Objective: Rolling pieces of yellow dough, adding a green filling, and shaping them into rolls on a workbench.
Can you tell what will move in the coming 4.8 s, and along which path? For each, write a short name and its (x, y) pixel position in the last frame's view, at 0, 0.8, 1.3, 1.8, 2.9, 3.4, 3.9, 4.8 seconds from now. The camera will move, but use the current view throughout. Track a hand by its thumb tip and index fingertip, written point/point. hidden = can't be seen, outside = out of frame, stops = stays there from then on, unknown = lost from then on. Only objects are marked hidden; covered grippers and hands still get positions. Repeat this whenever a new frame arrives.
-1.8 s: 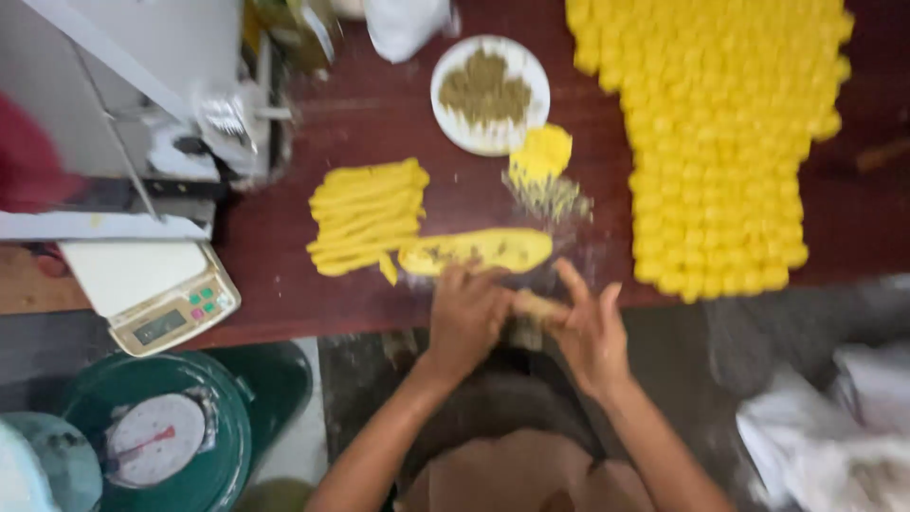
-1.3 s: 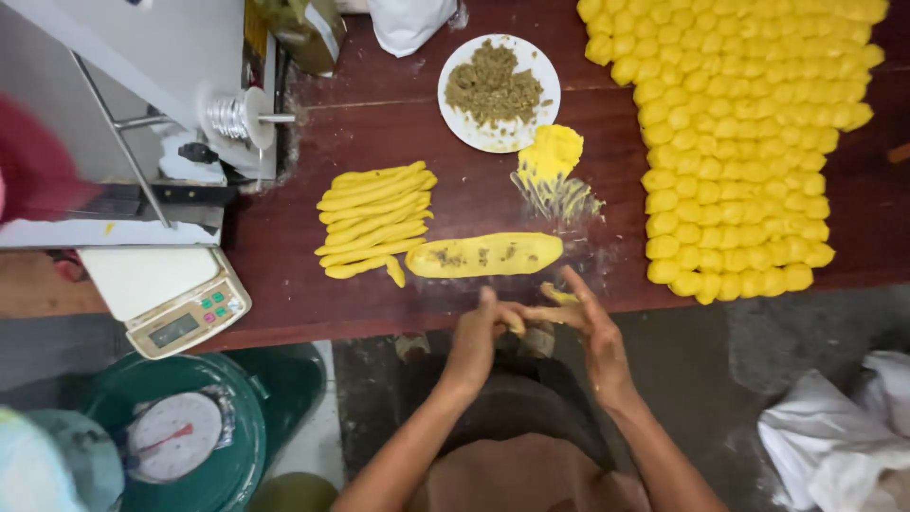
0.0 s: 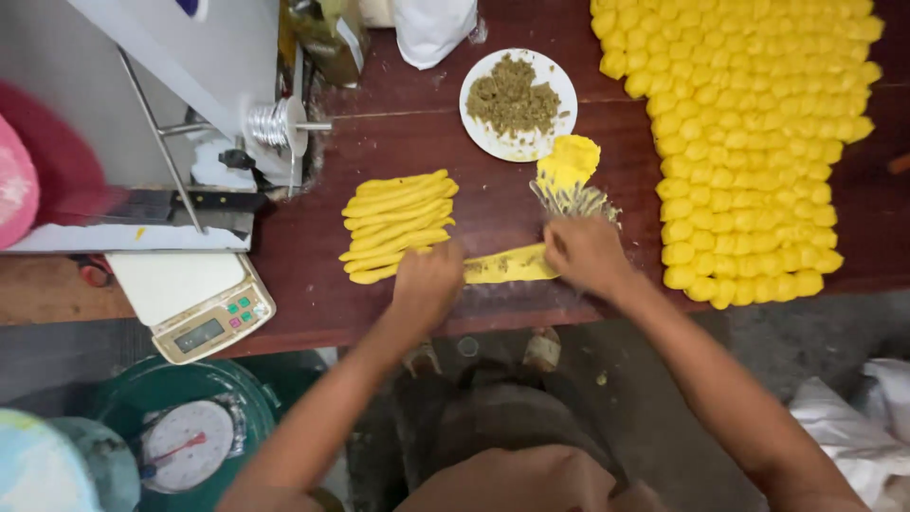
yellow dough piece with filling: (498, 265) (510, 262) (513, 266) (500, 275) (470, 267) (387, 269) (400, 262) (382, 273)
left hand: (448, 261)/(448, 251) (510, 239)/(492, 174) (511, 268)/(503, 217) (499, 270)/(491, 224) (442, 281)/(431, 270) (372, 283)/(354, 262) (372, 280)/(362, 269) (564, 152)/(568, 125)
right hand: (545, 245)/(554, 244) (506, 244)/(514, 169) (509, 272)/(507, 218) (505, 279)/(503, 227) (503, 263)/(501, 253) (408, 281)/(426, 262) (431, 267)/(432, 251) (744, 250)/(745, 232)

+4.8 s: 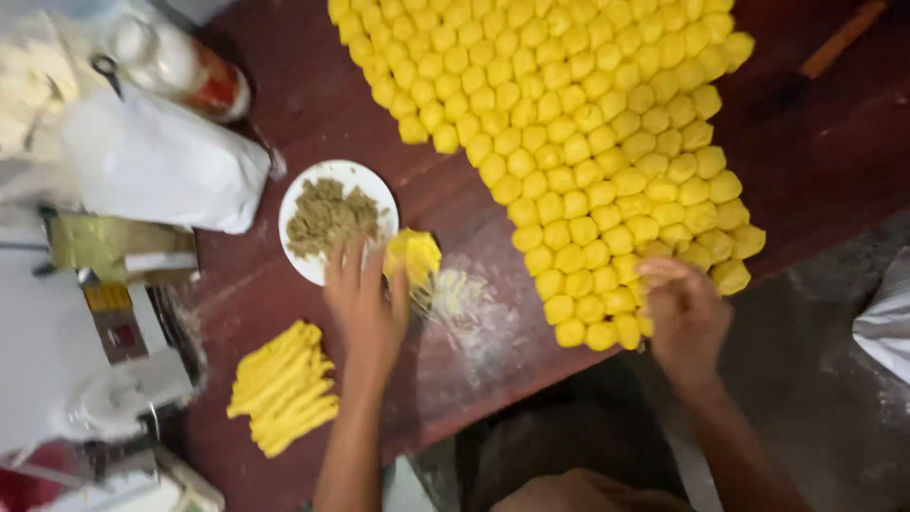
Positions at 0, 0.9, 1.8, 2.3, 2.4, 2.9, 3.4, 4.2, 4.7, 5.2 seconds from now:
yellow dough piece with filling: hidden (464, 401) (429, 393) (374, 498) (361, 509) outside (426, 463) (461, 348) (459, 342) (428, 359)
white plate of green filling: (338, 220) (338, 220) (338, 220) (338, 220) (338, 220) (339, 247) (314, 205) stops
left hand: (406, 267)/(392, 242) (453, 434)/(460, 385) (388, 369)/(402, 368) (326, 501)/(358, 499) (321, 503)/(354, 503) (292, 497)/(320, 505) (409, 466)/(422, 453) (442, 359)/(439, 343) (425, 365)/(421, 351) (403, 383)/(395, 370)
right hand: (658, 293)/(653, 268) (483, 393)/(475, 375) (435, 376)/(441, 373) (409, 367)/(397, 309) (397, 362)/(386, 304) (363, 332)/(363, 303) (500, 340)/(476, 318) (441, 396)/(441, 354) (433, 416)/(429, 363) (417, 427)/(412, 372)

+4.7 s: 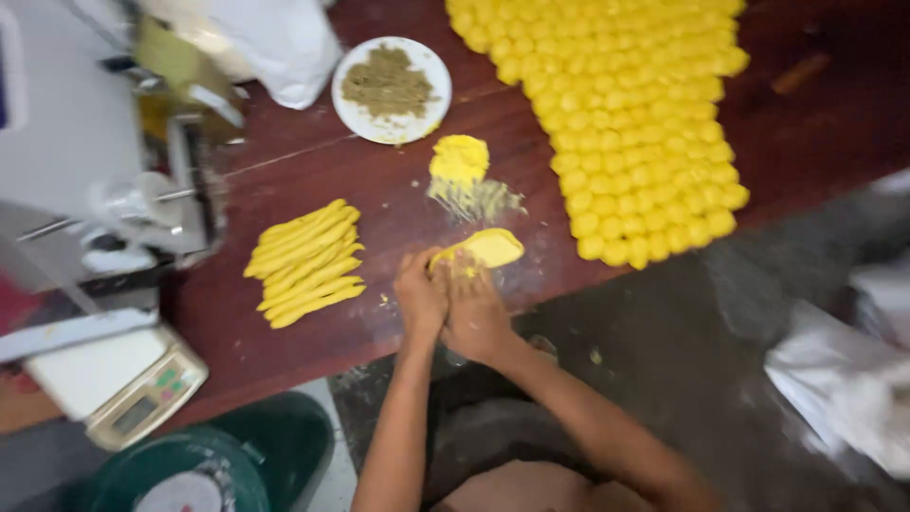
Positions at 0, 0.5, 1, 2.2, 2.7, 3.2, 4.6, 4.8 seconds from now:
yellow dough piece with filling: (481, 250) (458, 253) (467, 258) (463, 253) (475, 247) (477, 251) (467, 256) (453, 263)
left hand: (443, 267)/(442, 254) (422, 274)/(419, 258) (408, 263)/(415, 256) (413, 263)/(414, 246) (416, 275)/(419, 260) (409, 273)/(413, 259) (411, 394)/(409, 377) (357, 385)/(356, 371)
right hand: (438, 319)/(448, 264) (426, 319)/(437, 262) (425, 320)/(434, 268) (409, 311)/(419, 264) (485, 271)/(508, 224) (401, 364)/(410, 306) (484, 284)/(501, 236) (427, 234)/(438, 182)

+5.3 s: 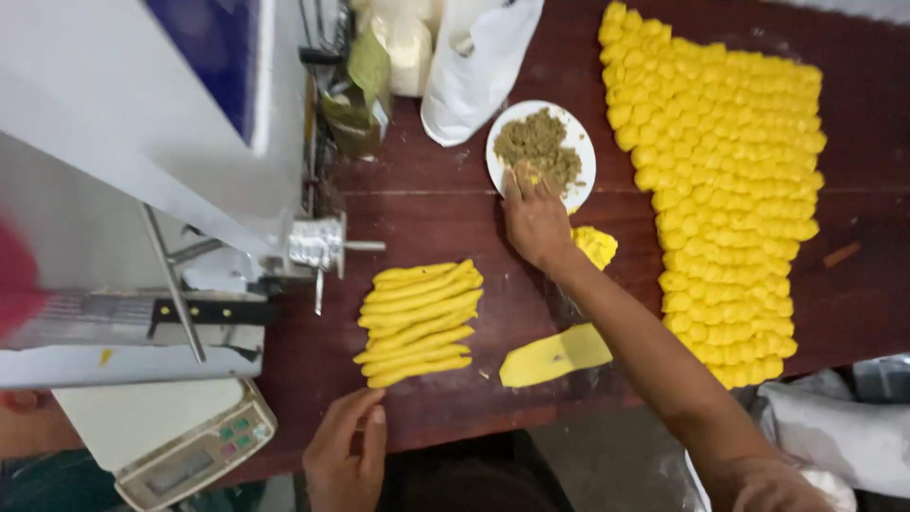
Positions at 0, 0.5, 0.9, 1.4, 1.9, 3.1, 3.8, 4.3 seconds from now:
yellow dough piece with filling: (557, 356) (557, 356) (557, 356) (557, 356) (557, 356) (567, 346) (567, 347) (571, 338)
pinch of green filling: hidden (528, 202) (568, 276) hidden hidden hidden hidden hidden
left hand: (380, 415)/(380, 396) (379, 407)/(377, 383) (439, 416)/(438, 400) outside/(563, 508) (511, 471)/(513, 457) (565, 396)/(555, 345) (545, 373)/(535, 349) (534, 329)/(517, 334)
right hand: (504, 204)/(514, 171) (529, 207)/(530, 197) (586, 270)/(568, 261) (515, 377)/(507, 372) (529, 372)/(518, 362) (586, 396)/(590, 343) (604, 353)/(603, 332) (611, 322)/(614, 317)

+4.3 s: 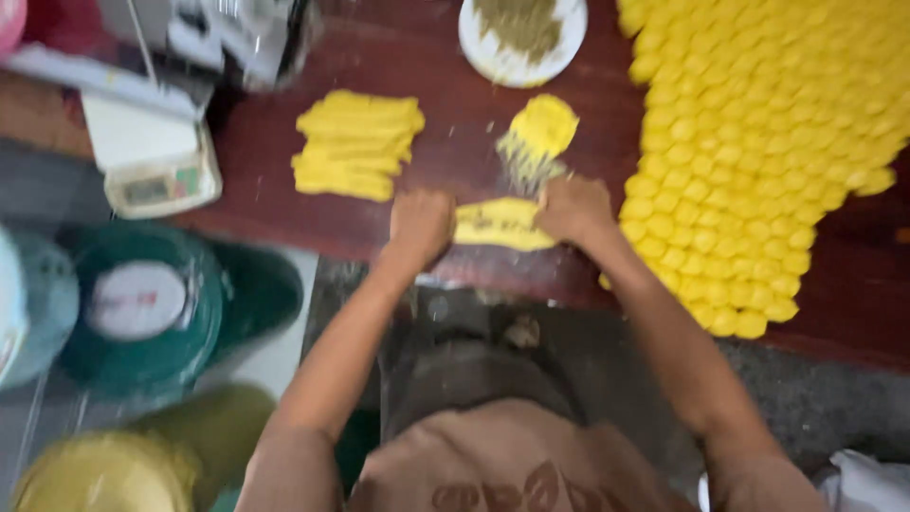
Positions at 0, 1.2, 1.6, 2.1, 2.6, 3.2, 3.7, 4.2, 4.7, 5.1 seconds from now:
yellow dough piece with filling: (498, 223) (470, 258) (473, 241) (472, 204) (463, 232) (458, 249) (486, 246) (329, 138) (307, 142) (307, 142)
left hand: (454, 205)/(440, 210) (459, 259)/(456, 195) (470, 222)/(452, 156) (453, 235)/(461, 204) (460, 237)/(442, 168) (453, 257)/(441, 218) (447, 256)/(443, 231) (287, 147)/(279, 116) (330, 163)/(315, 121) (394, 161)/(391, 115)
right hand: (542, 210)/(552, 210) (466, 258)/(480, 191) (470, 228)/(479, 159) (473, 249)/(479, 205) (464, 234)/(469, 163) (460, 265)/(465, 216) (516, 259)/(520, 251) (361, 142)/(364, 132) (569, 200)/(570, 191) (639, 218)/(644, 206)

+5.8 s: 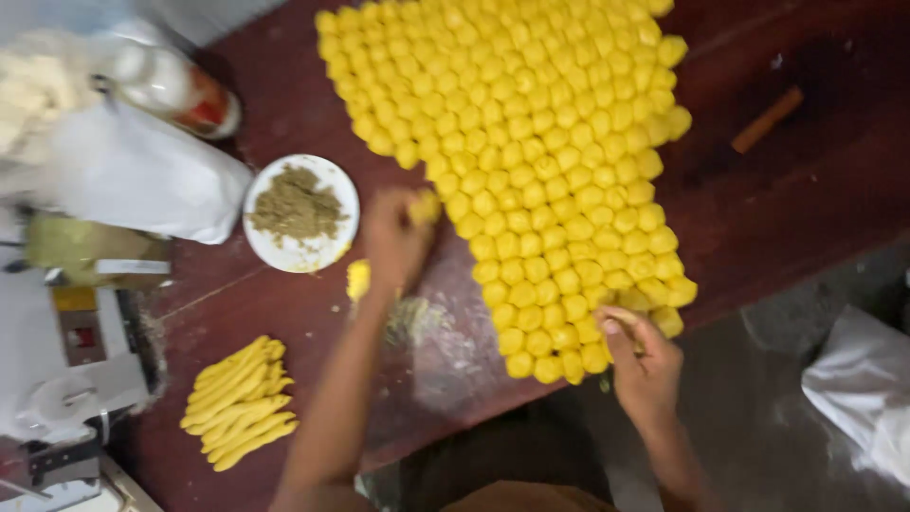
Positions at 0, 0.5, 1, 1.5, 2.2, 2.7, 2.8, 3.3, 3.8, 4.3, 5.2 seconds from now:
yellow dough piece: (422, 209) (351, 404) (331, 459) (387, 433) outside outside outside (374, 415) (405, 367) (395, 358) (390, 374)
left hand: (429, 216)/(421, 210) (339, 408)/(351, 392) (308, 416)/(334, 443) (333, 419)/(359, 449) (317, 502)/(331, 510) outside outside (366, 443)/(346, 419) (395, 368)/(391, 354) (378, 374)/(375, 357) (352, 402)/(350, 391)
right hand: (605, 329)/(600, 311) (334, 431)/(347, 403) (303, 485)/(323, 455) (392, 436)/(406, 430) (350, 382)/(360, 322) (357, 367)/(368, 311) (373, 362)/(382, 307) (471, 368)/(460, 327) (396, 441)/(399, 387) (390, 411)/(393, 357) (379, 431)/(375, 386)

